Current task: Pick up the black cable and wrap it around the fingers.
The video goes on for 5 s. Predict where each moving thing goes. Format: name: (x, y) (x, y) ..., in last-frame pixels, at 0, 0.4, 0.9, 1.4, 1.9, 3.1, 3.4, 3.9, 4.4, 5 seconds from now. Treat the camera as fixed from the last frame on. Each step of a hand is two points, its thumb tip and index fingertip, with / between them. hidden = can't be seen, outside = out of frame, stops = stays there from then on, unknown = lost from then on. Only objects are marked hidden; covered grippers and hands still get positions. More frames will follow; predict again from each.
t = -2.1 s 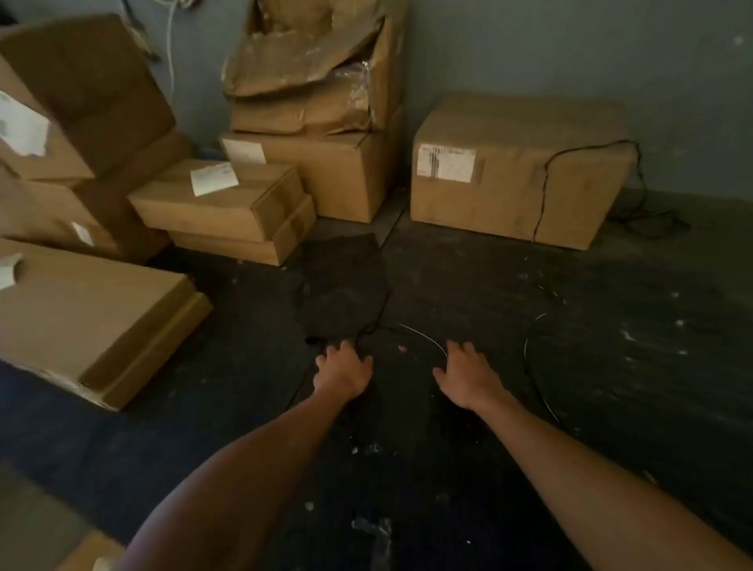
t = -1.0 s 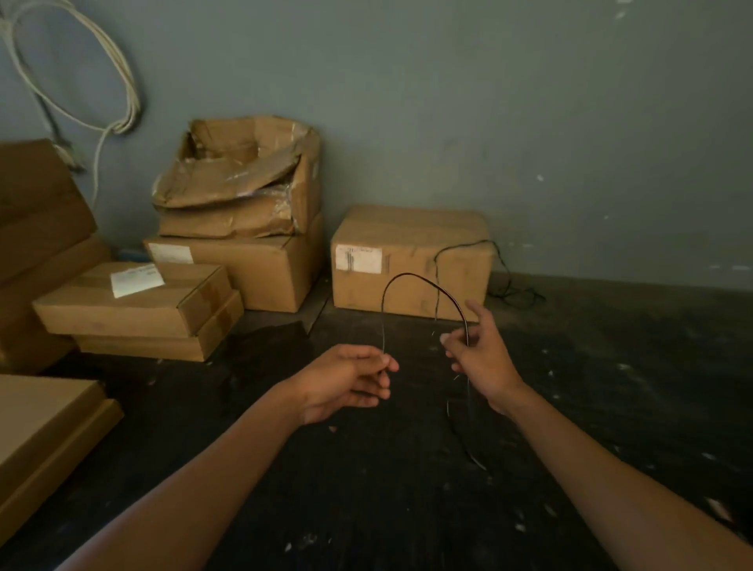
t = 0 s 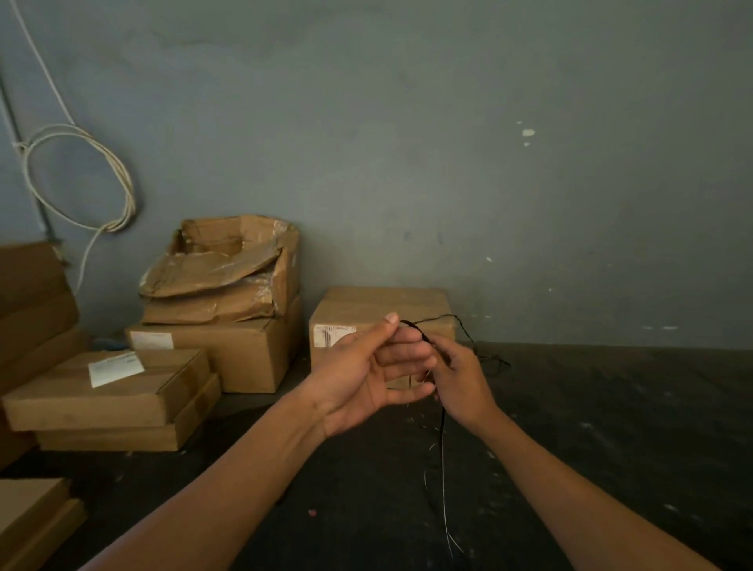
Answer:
black cable: (433, 347) (415, 364) (392, 389) (401, 343) (397, 360) (365, 409) (384, 404) (390, 367) (348, 354) (370, 410)
left hand: (400, 320)/(425, 338) (398, 292)/(425, 283) (371, 315)/(388, 308) (393, 368)/(423, 364) (397, 378)/(431, 369) (361, 379)/(393, 388) (382, 405)/(411, 400) (396, 343)/(437, 326) (352, 310)/(378, 297) (376, 391)/(403, 384)
right hand: (422, 345)/(406, 340) (405, 369)/(392, 368) (371, 401)/(367, 413) (405, 322)/(404, 326) (406, 326)/(401, 329) (391, 389)/(387, 395) (403, 352)/(400, 356) (386, 409)/(371, 408) (342, 452)/(331, 462) (395, 355)/(398, 352)

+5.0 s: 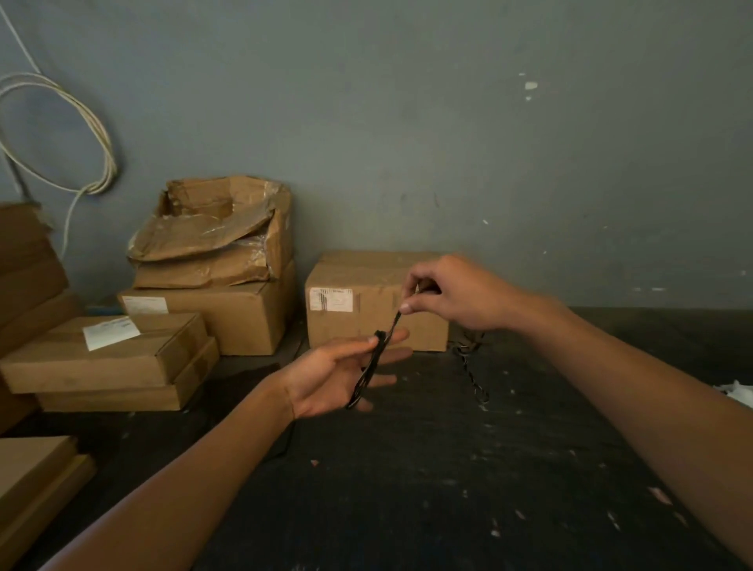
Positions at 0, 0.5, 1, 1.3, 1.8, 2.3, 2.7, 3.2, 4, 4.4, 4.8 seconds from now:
black cable: (372, 363) (369, 331) (351, 298) (336, 309) (354, 331) (363, 377) (364, 329) (343, 304) (365, 359) (365, 362) (375, 317)
left hand: (377, 344)/(404, 338) (375, 299)/(417, 285) (348, 258)/(370, 243) (331, 274)/(345, 260) (361, 303)/(381, 293) (380, 355)/(412, 350) (370, 297)/(407, 279) (338, 267)/(361, 251) (376, 338)/(398, 334) (376, 339)/(409, 331) (388, 291)/(429, 274)
right hand: (396, 309)/(400, 305) (402, 318)/(388, 322) (342, 405)/(328, 403) (356, 364)/(348, 370) (385, 315)/(381, 325) (389, 321)/(394, 325) (392, 352)/(378, 364) (344, 393)/(329, 390) (385, 318)/(383, 301) (403, 285)/(403, 292) (380, 336)/(361, 331)

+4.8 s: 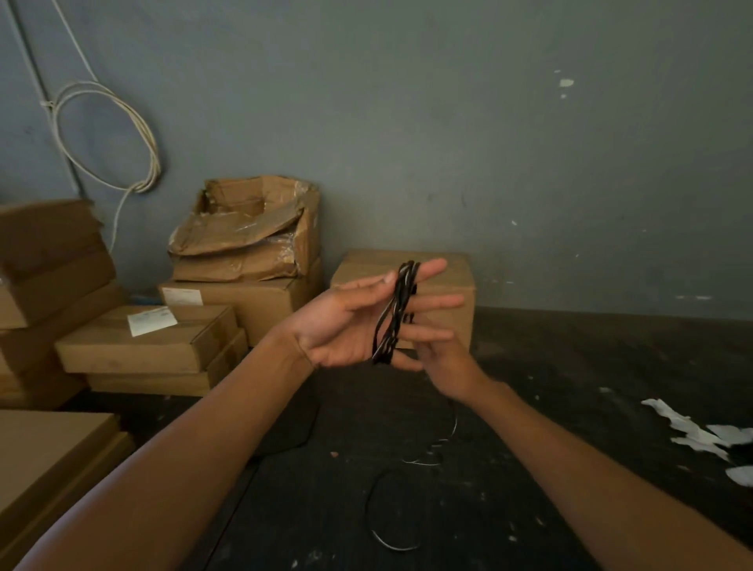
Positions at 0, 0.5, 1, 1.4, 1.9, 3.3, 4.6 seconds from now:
black cable: (395, 313) (379, 277) (362, 318) (380, 340) (380, 340) (370, 290) (368, 256)
left hand: (409, 286)/(449, 272) (381, 245)/(410, 234) (368, 288)/(391, 279) (390, 322)/(418, 317) (386, 312)/(425, 301) (362, 247)/(391, 249) (367, 222)/(403, 212)
right hand: (400, 333)/(382, 327) (350, 398)/(334, 400) (373, 339)/(373, 355) (401, 282)/(408, 283) (423, 261)/(422, 267) (383, 330)/(391, 346) (386, 350)/(380, 369)

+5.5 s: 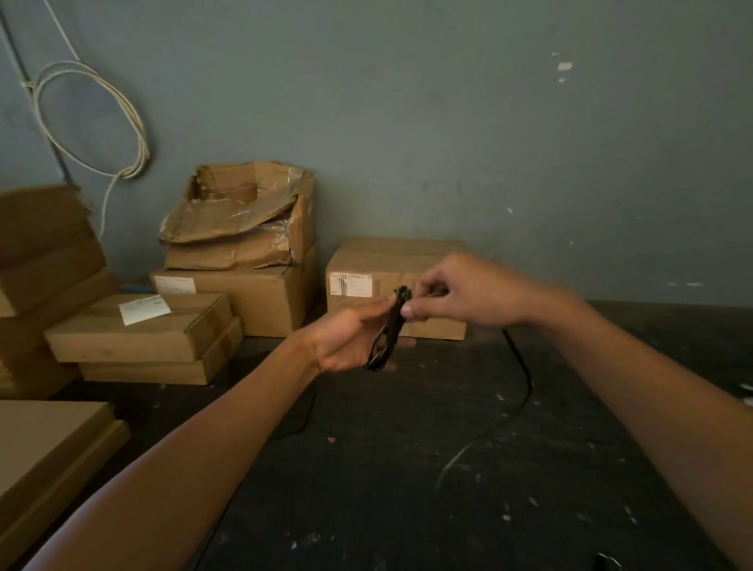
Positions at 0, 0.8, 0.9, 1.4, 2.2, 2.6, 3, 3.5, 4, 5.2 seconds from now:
black cable: (388, 330) (395, 315) (391, 317) (370, 334) (374, 339) (371, 309) (369, 308) (358, 315) (361, 338) (385, 364)
left hand: (398, 302)/(424, 302) (404, 284)/(451, 276) (400, 285)/(444, 278) (378, 306)/(406, 301) (388, 319)/(432, 326) (378, 279)/(424, 278) (367, 276)/(406, 269) (340, 289)/(365, 272) (344, 308)/(373, 292) (383, 333)/(402, 345)
right hand: (399, 309)/(417, 319) (389, 378)/(382, 397) (371, 395)/(363, 415) (375, 380)/(377, 395) (425, 290)/(414, 294) (392, 351)/(373, 355) (377, 358)/(361, 359) (387, 357)/(378, 345) (379, 374)/(371, 337) (380, 393)/(370, 385)

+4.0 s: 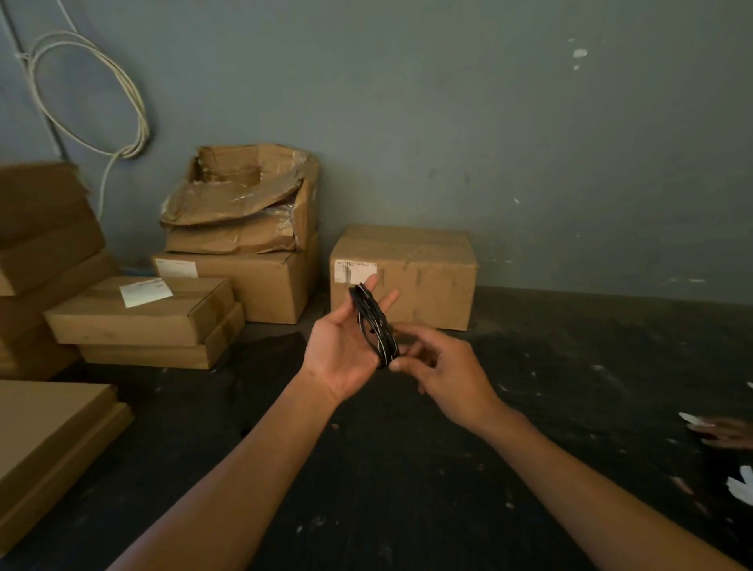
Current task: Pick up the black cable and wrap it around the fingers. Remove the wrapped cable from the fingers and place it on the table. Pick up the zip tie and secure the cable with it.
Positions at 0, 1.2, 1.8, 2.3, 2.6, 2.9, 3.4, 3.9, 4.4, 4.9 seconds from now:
black cable: (374, 325) (397, 352) (416, 354) (433, 360) (441, 379) (448, 406) (436, 487) (445, 539) (446, 541) (445, 498)
black zip tie: hidden hidden hidden hidden hidden hidden hidden outside outside (458, 438)
left hand: (357, 295)/(386, 279) (394, 321)/(413, 334) (406, 335)/(421, 337) (425, 391)/(423, 354) (430, 397)/(433, 362) (435, 418)/(439, 373) (422, 445)/(433, 428) (451, 476)/(461, 487) (456, 482)/(458, 485) (450, 429)/(462, 451)
right hand: (393, 362)/(385, 324) (392, 381)/(382, 373) (406, 370)/(398, 368) (431, 360)/(425, 361) (435, 378)/(428, 386) (442, 391)/(427, 400) (500, 487)/(488, 491) outside outside/(532, 560) (459, 442)/(456, 433)

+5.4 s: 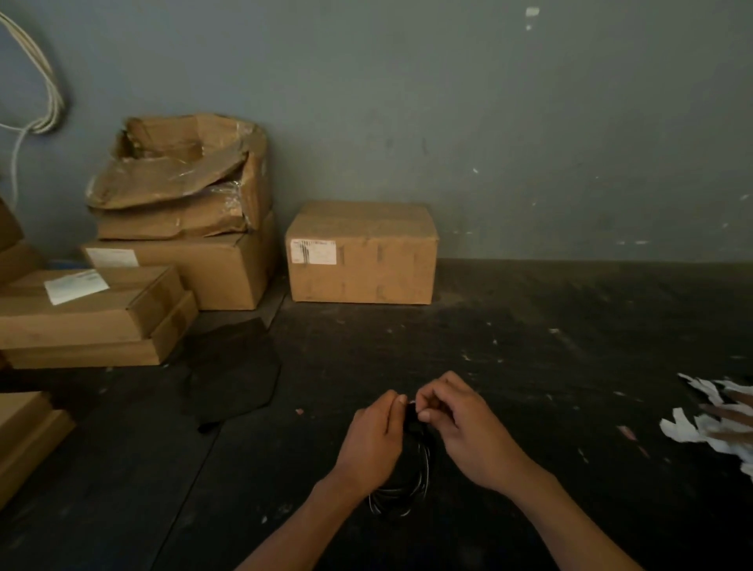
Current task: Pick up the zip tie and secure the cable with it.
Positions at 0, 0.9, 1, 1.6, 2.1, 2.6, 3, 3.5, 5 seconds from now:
black cable: (404, 465) (396, 430) (401, 428) (396, 423) (391, 433) (395, 436) (398, 435) (403, 446) (404, 474)
black zip tie: (412, 403) (402, 392) (405, 394) (400, 388) (391, 385) (383, 401) (388, 406) (387, 410) (411, 429)
left hand: (403, 399)/(416, 417) (398, 396)/(395, 392) (402, 400)/(396, 394) (396, 393)/(392, 391) (386, 386)/(390, 399) (373, 409)/(381, 402) (379, 423)/(389, 412) (382, 429)/(392, 420) (405, 440)/(396, 419)
right hand: (421, 409)/(414, 413) (419, 386)/(400, 410) (410, 391)/(397, 409) (415, 384)/(392, 418) (402, 417)/(394, 413) (402, 441)/(398, 444) (394, 438)/(389, 437) (397, 443)/(389, 438) (421, 426)/(412, 407)

